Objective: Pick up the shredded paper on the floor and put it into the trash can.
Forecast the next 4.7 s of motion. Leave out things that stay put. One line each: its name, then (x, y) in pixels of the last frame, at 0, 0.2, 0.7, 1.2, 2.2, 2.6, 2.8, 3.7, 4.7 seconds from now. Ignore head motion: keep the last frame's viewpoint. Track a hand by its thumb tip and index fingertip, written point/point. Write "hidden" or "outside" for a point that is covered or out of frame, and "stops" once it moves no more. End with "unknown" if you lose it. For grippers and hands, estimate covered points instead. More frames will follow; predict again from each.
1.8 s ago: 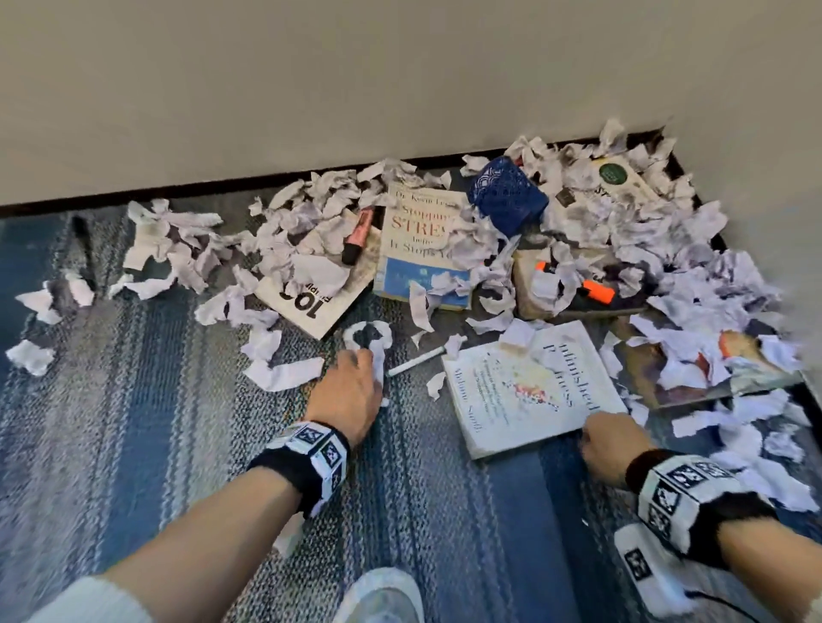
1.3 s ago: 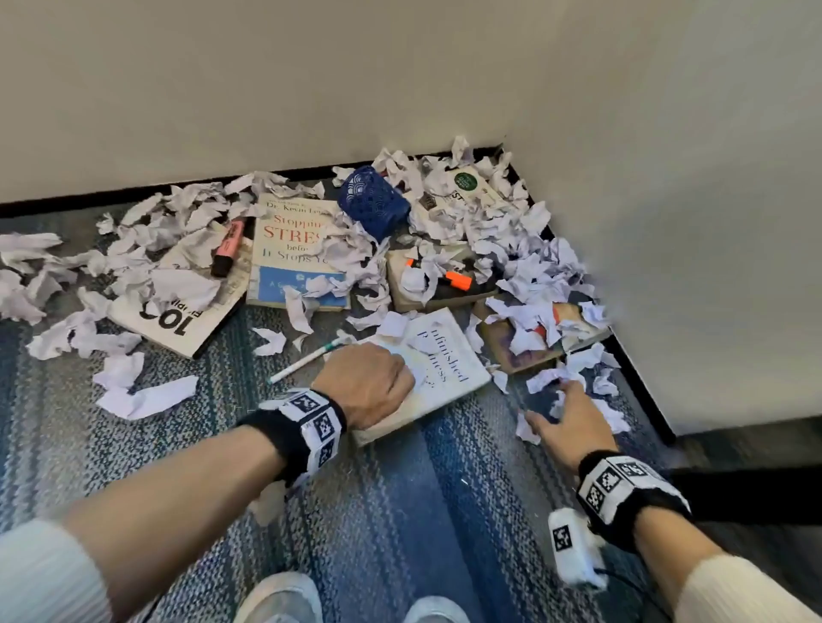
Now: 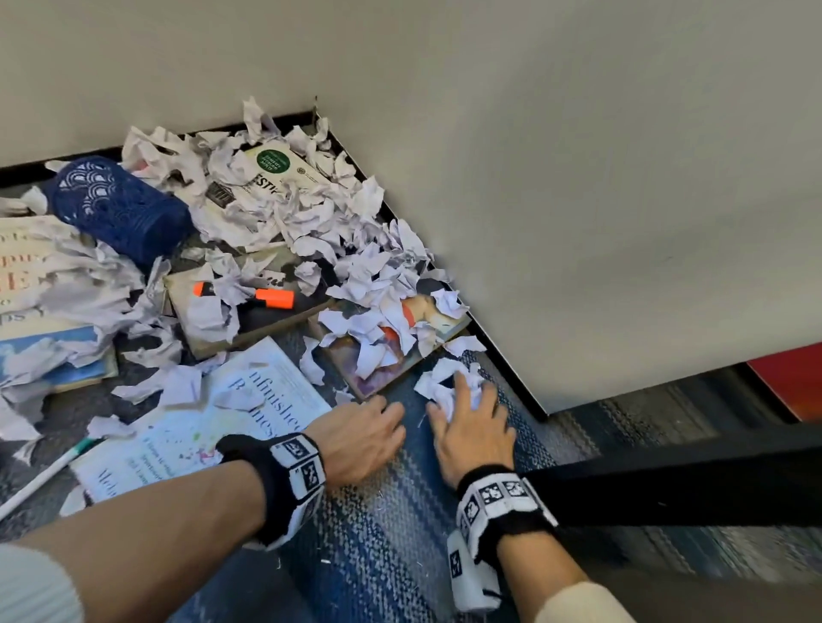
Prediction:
bunch of white paper scraps: (450, 385) (447, 396) (452, 379) (424, 389) outside outside outside hidden hidden
left hand: (384, 441)/(370, 445) (427, 368)/(416, 363) (421, 355)/(403, 340) (339, 318)/(315, 306) outside outside outside (781, 501)/(638, 521) (358, 418)/(307, 345)
right hand: (435, 405)/(461, 378) (428, 439)/(442, 428) (447, 365)/(489, 350) (415, 394)/(423, 382) outside outside outside outside (400, 392)/(444, 348)

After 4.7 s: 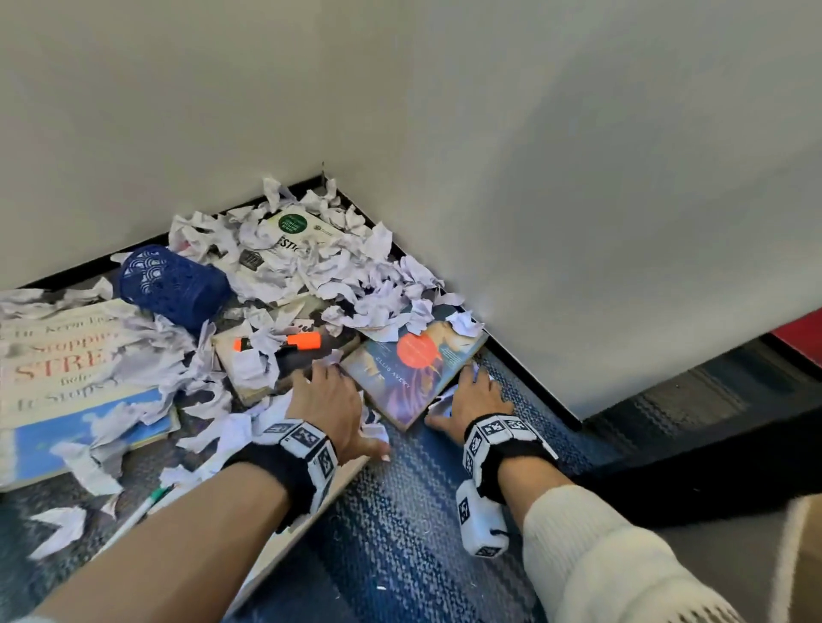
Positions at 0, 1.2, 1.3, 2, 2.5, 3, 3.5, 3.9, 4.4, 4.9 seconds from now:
left hand: (394, 444)/(340, 382) (336, 373)/(327, 366) (318, 371)/(304, 377) (308, 376)/(302, 367) (340, 368)/(343, 360) (365, 322)/(367, 308) (364, 321)/(358, 301) (365, 329)/(350, 343) (371, 321)/(390, 299) (352, 315)/(340, 327)
right hand: (431, 416)/(467, 369) (476, 374)/(484, 374) (451, 360)/(455, 364) (418, 355)/(414, 354) (448, 329)/(462, 331) (421, 327)/(408, 289) (433, 328)/(425, 301) (441, 299)/(454, 292) (450, 300)/(449, 299) (432, 287)/(434, 285)

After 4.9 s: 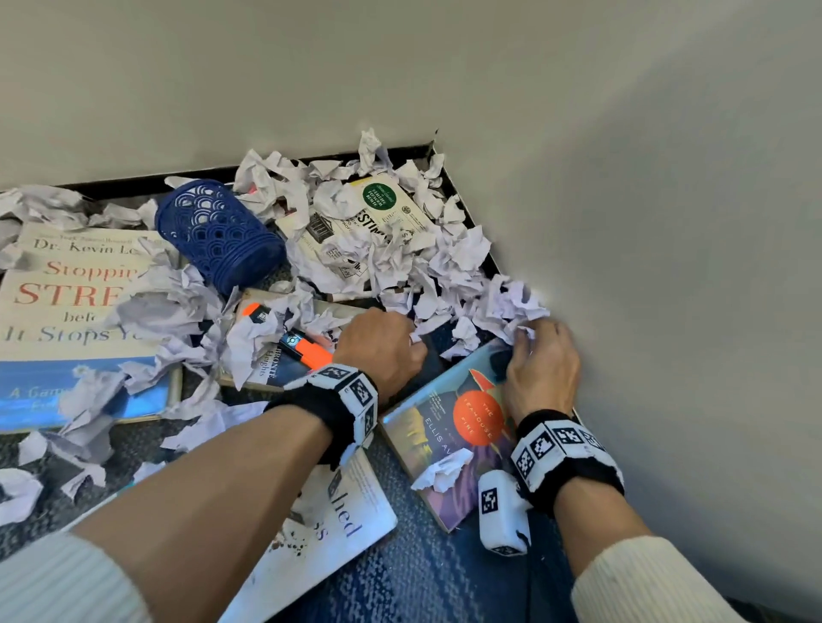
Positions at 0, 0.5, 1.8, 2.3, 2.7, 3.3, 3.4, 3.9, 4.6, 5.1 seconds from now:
bunch of white paper scraps: (475, 321) (445, 322) hidden hidden hidden hidden hidden hidden hidden hidden
bunch of white paper scraps: hidden hidden hidden hidden hidden (75, 530) (75, 530) (213, 466) (181, 458) (170, 468)
colorful book with an orange circle: (465, 430) (465, 430) (465, 430) (465, 430) (465, 430) (470, 478) (478, 467) (466, 475) stops
left hand: (416, 337)/(396, 346) (424, 323)/(424, 308) unknown
right hand: (525, 334)/(528, 331) (441, 351)/(449, 333) unknown

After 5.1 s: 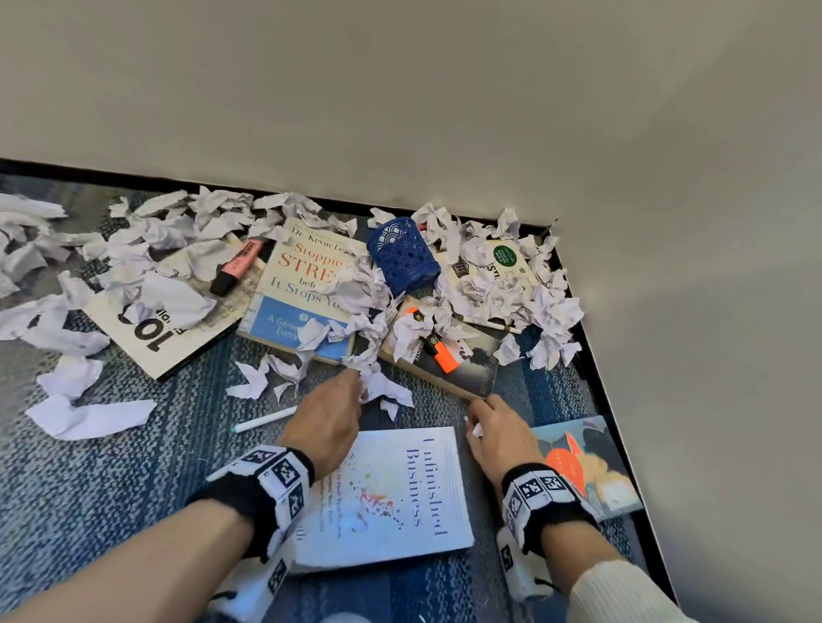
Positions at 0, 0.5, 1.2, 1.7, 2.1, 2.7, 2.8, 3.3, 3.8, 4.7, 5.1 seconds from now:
bunch of white paper scraps: (379, 388) (348, 367) (375, 358) (394, 337) (374, 330) (289, 368) (285, 369) (313, 360) (355, 385) (397, 364) (365, 303)
left hand: (355, 387)/(355, 400) (312, 417)/(279, 417) (266, 425)/(291, 399) (317, 404)/(314, 383) (267, 374)/(267, 353) (266, 372)/(258, 361) (274, 362)/(244, 354) (294, 365)/(286, 358) (279, 346)/(276, 354) (319, 334)/(322, 327) (350, 320)/(334, 310)
right hand: (465, 421)/(472, 418) (354, 376)/(365, 346) (399, 381)/(390, 358) (395, 359)/(415, 319) (393, 349)/(402, 349) (332, 378)/(335, 369) (340, 376)/(341, 371) (353, 335)/(363, 321) (398, 374)/(395, 351) (409, 375)/(408, 369) (381, 332)/(376, 303)

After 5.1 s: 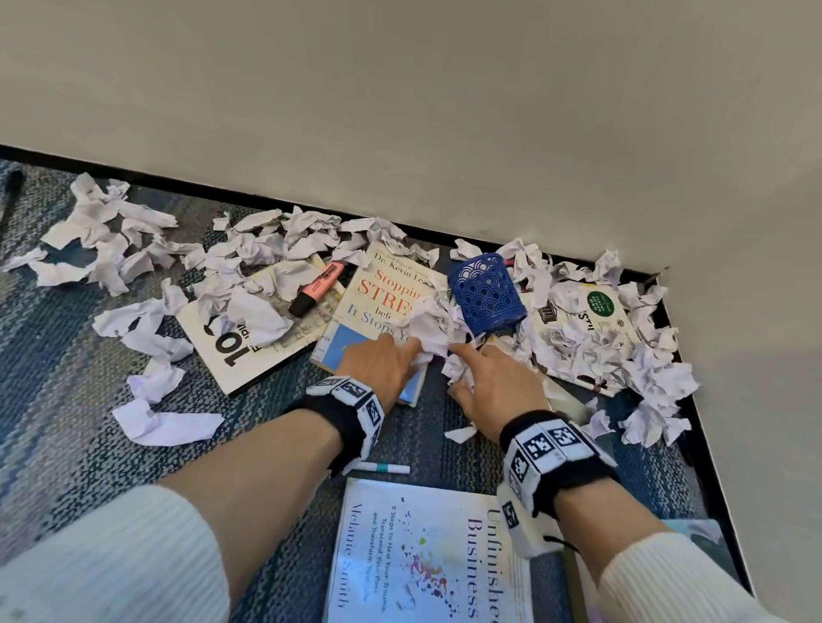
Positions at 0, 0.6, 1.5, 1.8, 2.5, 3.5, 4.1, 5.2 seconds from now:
bunch of white paper scraps: (443, 347) (457, 333) (547, 387) (722, 516) hidden hidden hidden hidden
bunch of white paper scraps: (161, 414) (161, 414) (161, 414) (161, 414) (161, 414) (161, 414) (161, 414) (121, 374)
left hand: (422, 359)/(405, 345) (466, 327)/(412, 298) (508, 325)/(477, 320) (682, 437)/(633, 421) unknown
right hand: (454, 378)/(452, 344) (485, 358)/(489, 334) (607, 398)/(598, 432) (771, 519)/(781, 585) unknown

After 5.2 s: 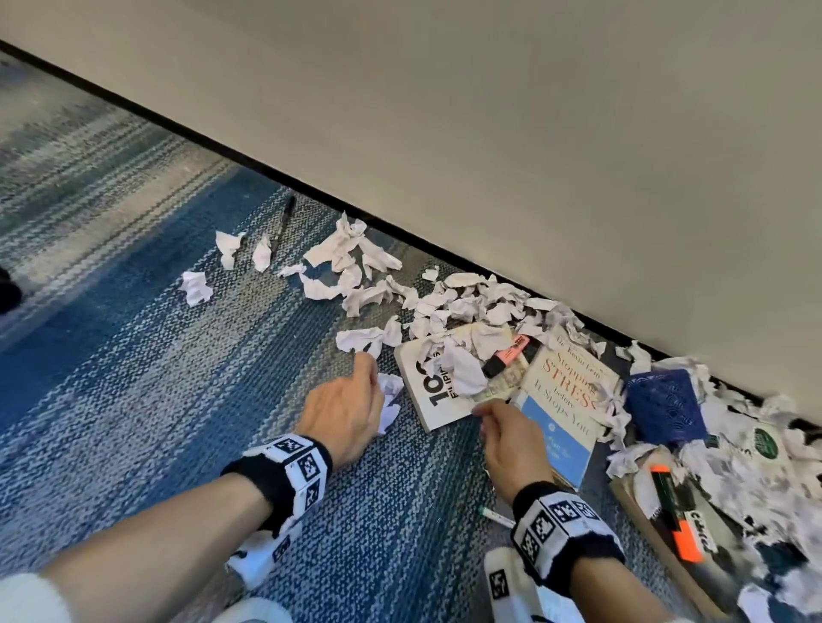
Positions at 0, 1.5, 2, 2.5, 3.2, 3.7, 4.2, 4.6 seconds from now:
bunch of white paper scraps: (385, 398) (415, 437) (391, 448) (386, 434) (371, 339) (357, 320) (309, 284) (240, 269)
small bunch of white paper scraps: (462, 370) (456, 464) (450, 477) (462, 459) (472, 355) (433, 341) (366, 279) (364, 304)
left hand: (379, 375)/(373, 382) (420, 435)/(399, 427) (386, 436)/(400, 428) (400, 460)/(369, 420) (375, 334)/(350, 347) (379, 335)/(389, 325) (321, 290)/(303, 292) (256, 282)/(254, 266)
right hand: (489, 419)/(472, 414) (467, 451)/(474, 451) (460, 507)/(457, 480) (456, 437)/(466, 447) (465, 359)/(463, 344) (412, 348)/(427, 350) (340, 278)/(376, 270) (362, 324)/(357, 297)

